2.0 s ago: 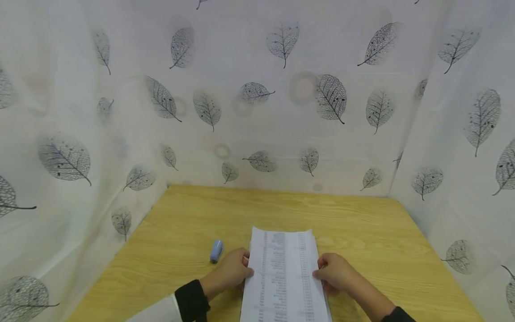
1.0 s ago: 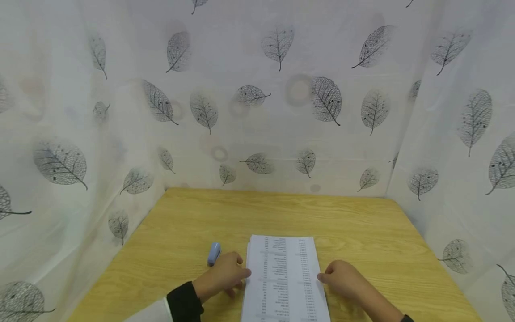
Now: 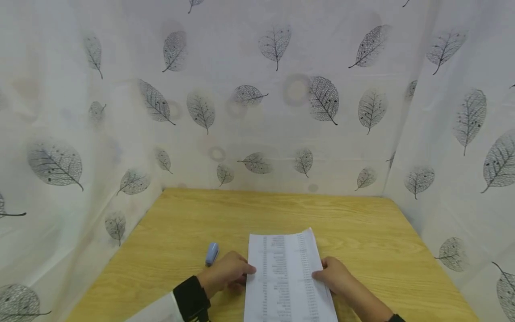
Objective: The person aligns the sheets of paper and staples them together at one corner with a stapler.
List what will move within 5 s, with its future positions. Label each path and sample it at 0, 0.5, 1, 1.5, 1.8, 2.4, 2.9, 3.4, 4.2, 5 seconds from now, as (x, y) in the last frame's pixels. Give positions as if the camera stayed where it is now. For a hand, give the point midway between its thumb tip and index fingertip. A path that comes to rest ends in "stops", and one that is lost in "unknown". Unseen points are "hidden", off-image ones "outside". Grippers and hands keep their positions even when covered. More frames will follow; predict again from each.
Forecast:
stack of printed paper sheets: (286, 279) (284, 265) (285, 220) (280, 235) (284, 222) (285, 226) (283, 234) (285, 235) (288, 274) (291, 280)
left hand: (254, 272) (246, 248) (248, 207) (247, 232) (248, 224) (251, 228) (249, 235) (252, 241) (247, 250) (254, 254)
right hand: (315, 273) (314, 250) (320, 217) (311, 234) (315, 227) (313, 233) (313, 238) (313, 243) (318, 279) (324, 275)

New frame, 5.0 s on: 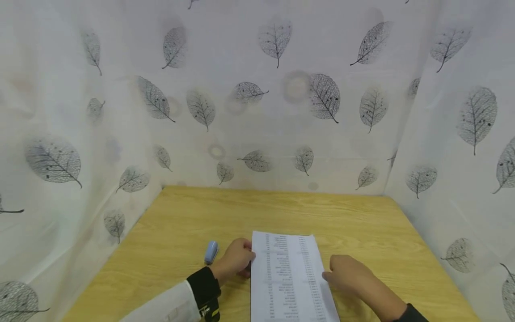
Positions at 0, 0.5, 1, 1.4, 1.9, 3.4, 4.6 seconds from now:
small blue stapler: (211, 252) (211, 252) (211, 252) (212, 256) (224, 247) (247, 246) hidden
left hand: (254, 253) (255, 251) (250, 248) (220, 241) (223, 248) (248, 245) (274, 238)
right hand: (324, 275) (276, 230) (271, 237) (270, 238) (270, 238) (264, 242) (294, 246)

